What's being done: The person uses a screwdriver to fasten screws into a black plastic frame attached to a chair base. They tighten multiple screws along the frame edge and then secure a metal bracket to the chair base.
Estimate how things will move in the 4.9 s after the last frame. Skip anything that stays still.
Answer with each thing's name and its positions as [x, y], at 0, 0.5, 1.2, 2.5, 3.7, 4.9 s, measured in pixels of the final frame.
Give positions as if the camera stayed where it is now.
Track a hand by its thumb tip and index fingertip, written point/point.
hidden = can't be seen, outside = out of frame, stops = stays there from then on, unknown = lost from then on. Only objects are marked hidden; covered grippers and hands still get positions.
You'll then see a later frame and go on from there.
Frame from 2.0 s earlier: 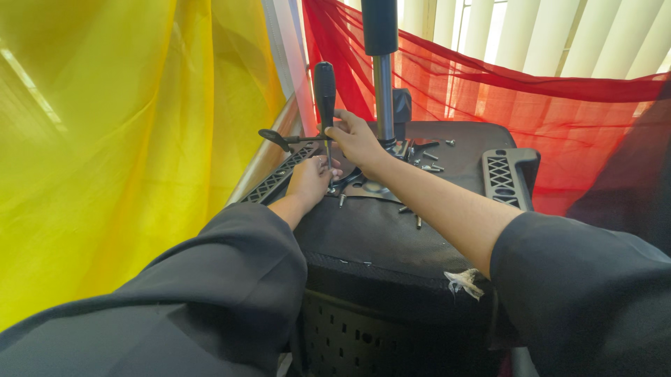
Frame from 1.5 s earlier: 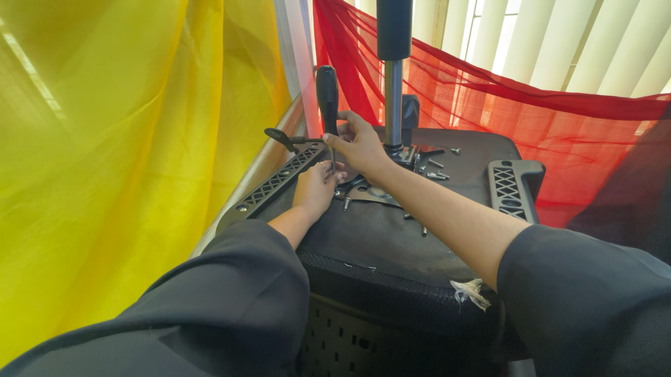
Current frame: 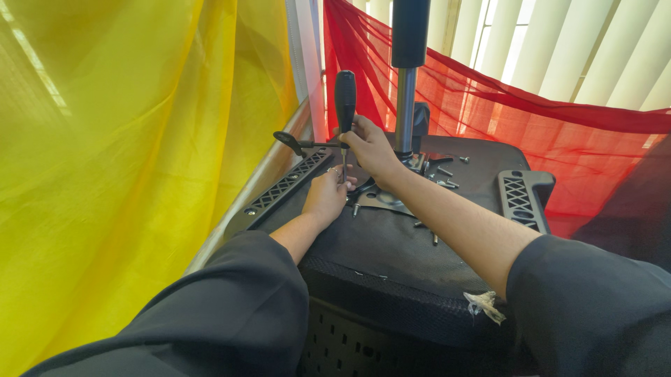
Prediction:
right hand: [341, 136]/[340, 119] [336, 140]/[348, 119] [341, 135]/[346, 115] [347, 140]/[341, 124] [331, 147]/[343, 138] [336, 144]/[341, 135]

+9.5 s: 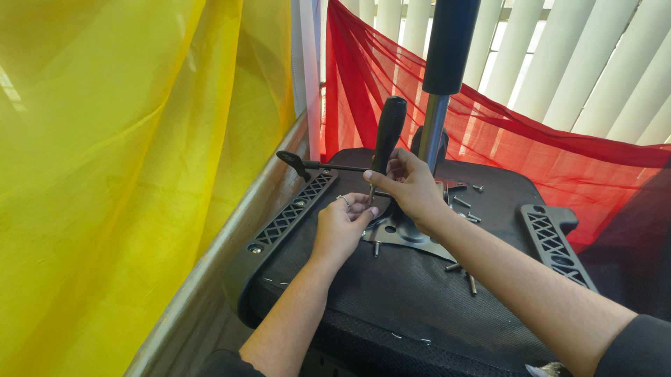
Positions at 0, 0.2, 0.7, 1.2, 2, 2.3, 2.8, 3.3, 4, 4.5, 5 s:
black-handled screwdriver: [386, 145] [379, 143] [373, 142] [377, 142] [371, 141] [376, 141] [371, 139] [386, 142] [385, 141] [393, 142] [371, 138]
right hand: [367, 176]/[375, 167] [373, 171]/[368, 160] [371, 172]/[370, 162] [378, 169]/[370, 155] [376, 168]/[369, 156] [367, 174]/[371, 161] [370, 176]/[368, 160] [375, 174]/[372, 159] [372, 183]/[379, 155] [366, 189]/[373, 167] [368, 184]/[369, 154]

